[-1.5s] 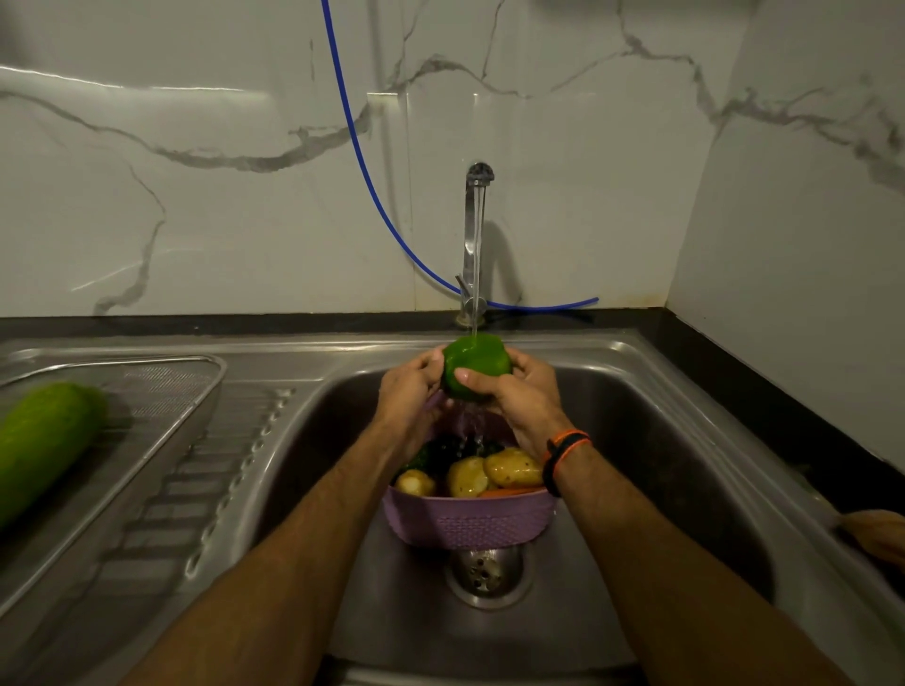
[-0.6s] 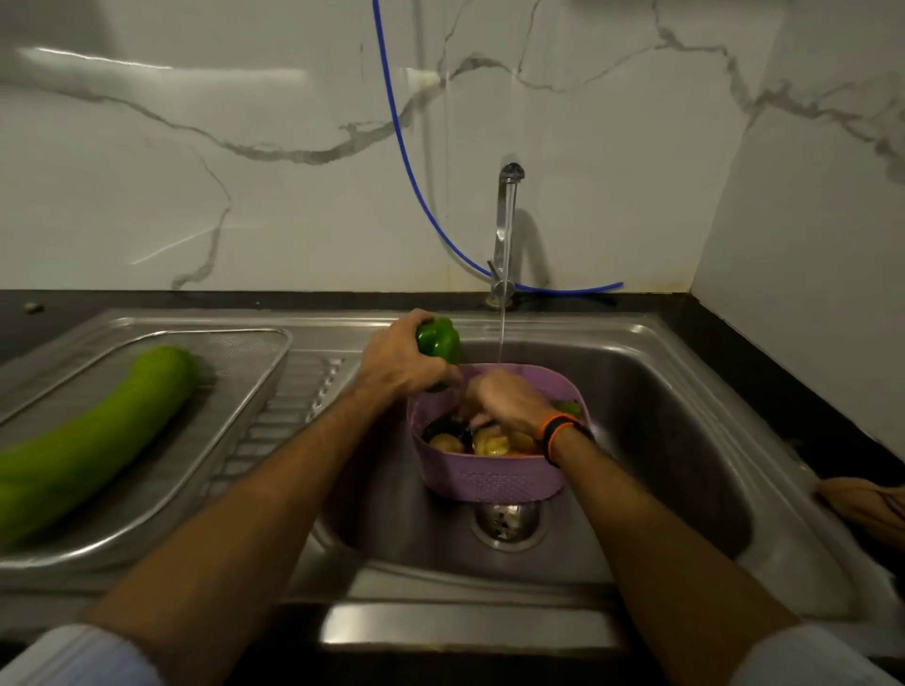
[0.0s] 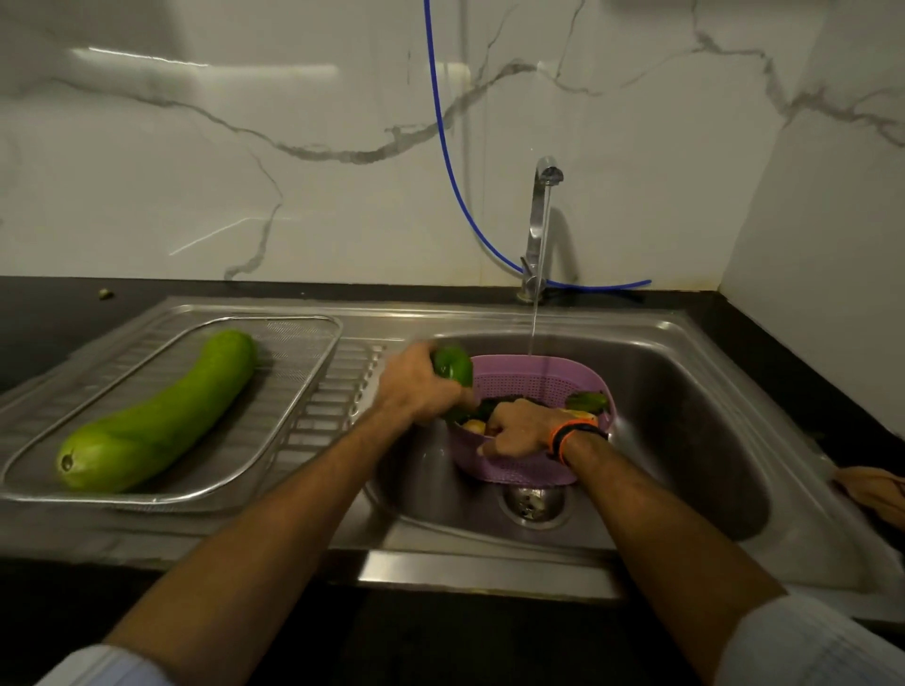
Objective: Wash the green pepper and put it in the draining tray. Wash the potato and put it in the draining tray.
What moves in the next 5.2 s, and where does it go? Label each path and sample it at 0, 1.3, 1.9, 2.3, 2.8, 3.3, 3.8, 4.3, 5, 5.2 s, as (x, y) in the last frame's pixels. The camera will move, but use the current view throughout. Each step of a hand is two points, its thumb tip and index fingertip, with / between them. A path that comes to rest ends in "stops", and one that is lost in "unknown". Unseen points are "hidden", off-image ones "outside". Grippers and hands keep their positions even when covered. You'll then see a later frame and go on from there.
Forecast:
green bell pepper: (452, 371) (279, 353) (285, 367) stops
oblong yellow potato: (563, 422) (563, 422) (563, 422) (563, 422) (556, 419) (545, 396) (537, 365) (524, 330) (533, 331) (533, 331)
left hand: (477, 397)/(446, 345) (306, 348)/(254, 339) (322, 323)/(288, 289) (490, 396)/(469, 366) (528, 431)/(511, 409) (526, 427)/(509, 407) (523, 351)/(525, 346) (522, 330)/(539, 328) stops
right hand: (478, 448)/(496, 449) (324, 369)/(321, 349) (388, 360)/(384, 333) (539, 382)/(535, 361) (555, 428)/(555, 398) (533, 399)/(547, 387) (525, 339)/(523, 352) (522, 318)/(532, 305) stops

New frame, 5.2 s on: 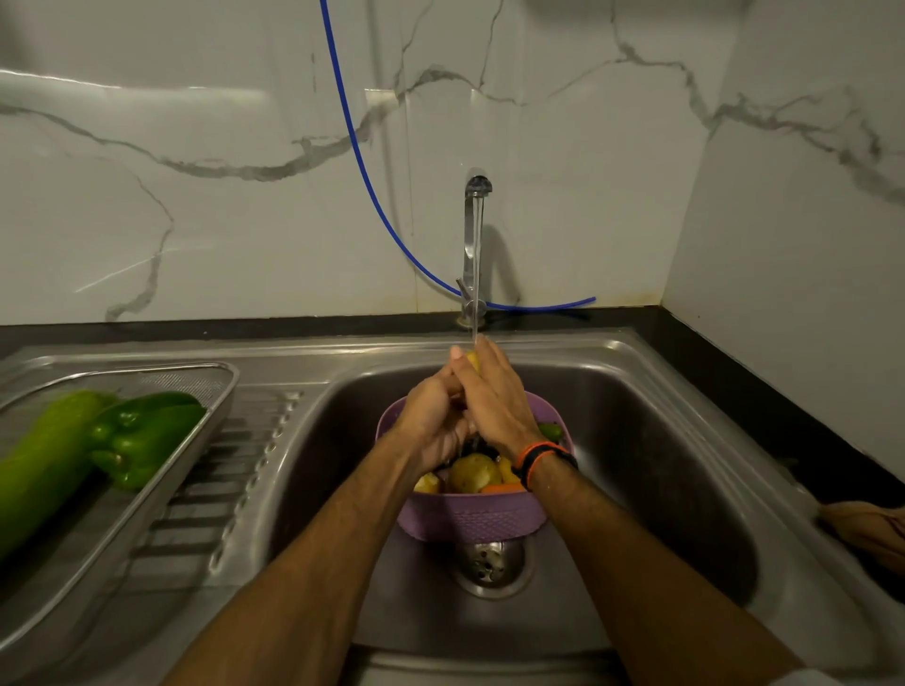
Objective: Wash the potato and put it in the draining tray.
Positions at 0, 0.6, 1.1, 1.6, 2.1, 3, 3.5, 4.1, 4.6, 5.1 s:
left hand: (466, 370)/(485, 363) (459, 368)/(480, 361) (459, 369)/(478, 361) (461, 366)/(483, 363) (458, 364)/(473, 357) (467, 360)/(471, 349) (465, 364)/(468, 349) (462, 361)/(461, 346) (444, 362)/(442, 344) (460, 361)/(454, 341)
right hand: (452, 348)/(477, 329) (449, 348)/(474, 327) (449, 345)/(480, 329) (447, 353)/(483, 331) (457, 353)/(463, 335) (456, 351)/(474, 332) (456, 350)/(470, 330) (454, 355)/(467, 336) (441, 387)/(472, 334) (455, 382)/(466, 343)

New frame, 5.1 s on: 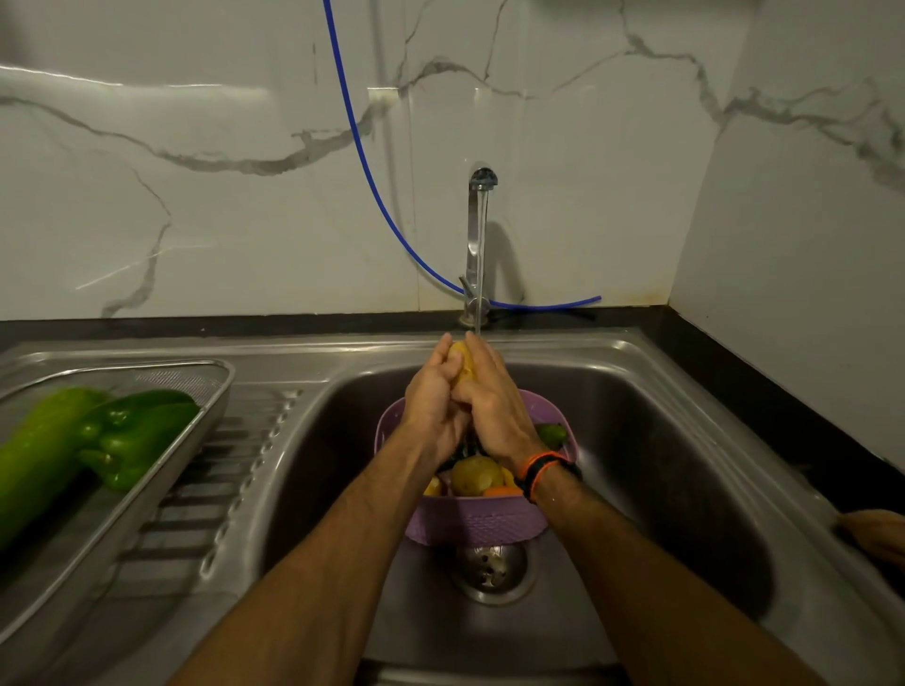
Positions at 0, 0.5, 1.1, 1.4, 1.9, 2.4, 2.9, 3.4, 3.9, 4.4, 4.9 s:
left hand: (462, 360)/(457, 340) (467, 350)/(487, 348) (462, 353)/(473, 346) (465, 356)/(480, 350) (462, 363)/(461, 346) (463, 367)/(455, 344) (461, 366)/(469, 354) (464, 366)/(476, 356) (465, 366)/(479, 355) (457, 365)/(468, 359) (458, 379)/(454, 368)
right hand: (458, 381)/(469, 341) (425, 390)/(433, 393) (465, 353)/(462, 343) (462, 351)/(462, 341) (481, 353)/(478, 331) (470, 354)/(471, 334) (459, 353)/(460, 340) (458, 353)/(460, 342) (463, 349)/(461, 341) (463, 361)/(476, 339) (468, 368)/(480, 359)

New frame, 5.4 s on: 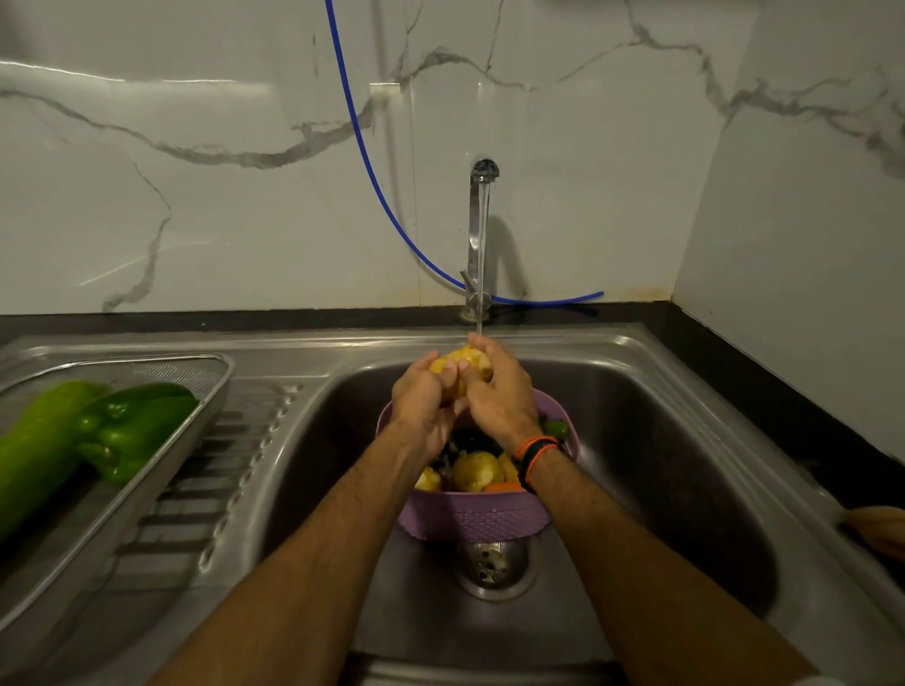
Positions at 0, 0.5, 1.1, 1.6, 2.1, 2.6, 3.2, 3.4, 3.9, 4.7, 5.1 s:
left hand: (454, 368)/(447, 353) (451, 369)/(449, 359) (448, 372)/(450, 359) (456, 367)/(455, 358) (459, 371)/(473, 360) (459, 366)/(468, 353) (448, 355)/(470, 358) (459, 362)/(476, 360) (454, 361)/(470, 359) (462, 358)/(481, 361) (455, 360)/(469, 362)
right hand: (465, 360)/(468, 333) (458, 360)/(472, 330) (457, 364)/(462, 334) (464, 357)/(483, 329) (458, 338)/(467, 321) (458, 346)/(472, 323) (461, 351)/(470, 324) (451, 347)/(458, 326) (446, 354)/(459, 330) (456, 353)/(461, 328) (454, 357)/(455, 334)

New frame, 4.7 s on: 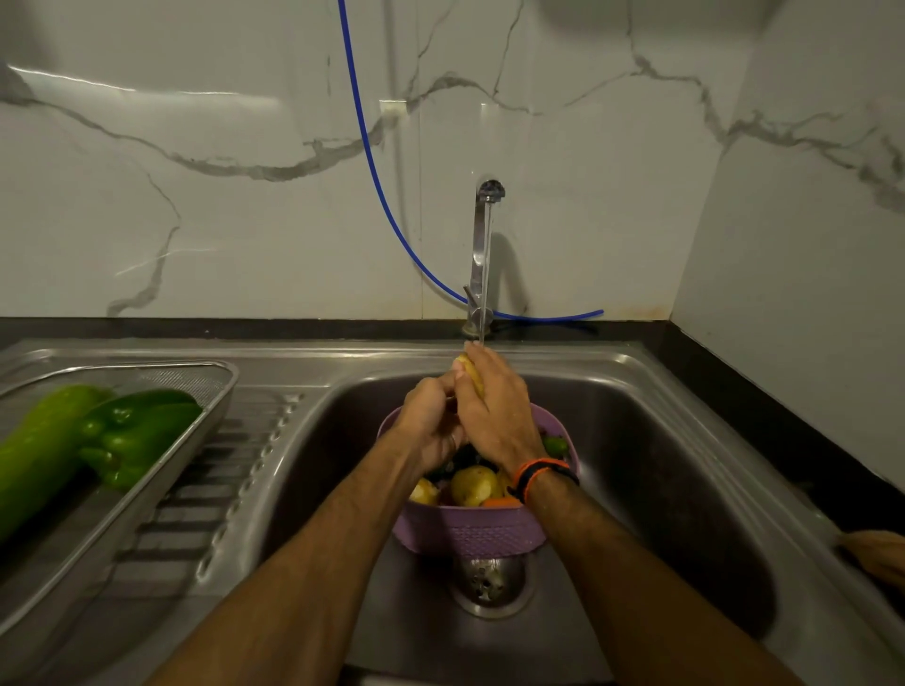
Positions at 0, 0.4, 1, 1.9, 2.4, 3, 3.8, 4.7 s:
left hand: (464, 372)/(482, 375) (457, 373)/(470, 376) (458, 371)/(462, 366) (460, 374)/(465, 368) (449, 372)/(459, 368) (463, 376)/(472, 366) (450, 372)/(464, 368) (469, 366)/(469, 355)
right hand: (458, 366)/(463, 342) (456, 370)/(458, 348) (469, 370)/(462, 349) (471, 365)/(479, 342) (460, 373)/(467, 342) (464, 368)/(478, 341) (458, 375)/(480, 341) (458, 394)/(465, 350)

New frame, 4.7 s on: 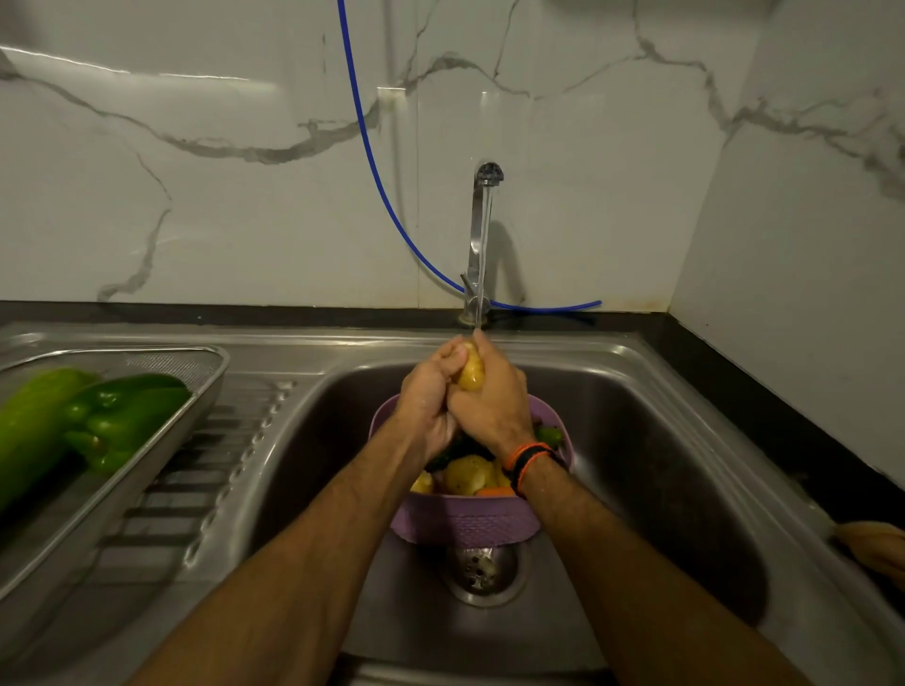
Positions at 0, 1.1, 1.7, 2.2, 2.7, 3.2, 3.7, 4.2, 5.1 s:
left hand: (465, 355)/(465, 345) (505, 344)/(501, 358) (512, 314)/(508, 359) (501, 313)/(500, 349) (457, 352)/(451, 342) (449, 361)/(454, 355) (446, 357)/(450, 357) (465, 352)/(444, 333) (500, 333)/(492, 346)
right hand: (452, 383)/(460, 339) (448, 400)/(499, 347) (487, 318)/(477, 306) (483, 345)/(461, 340) (482, 346)/(472, 350) (460, 346)/(462, 329) (453, 348)/(471, 328) (490, 346)/(486, 338) (478, 351)/(462, 356)

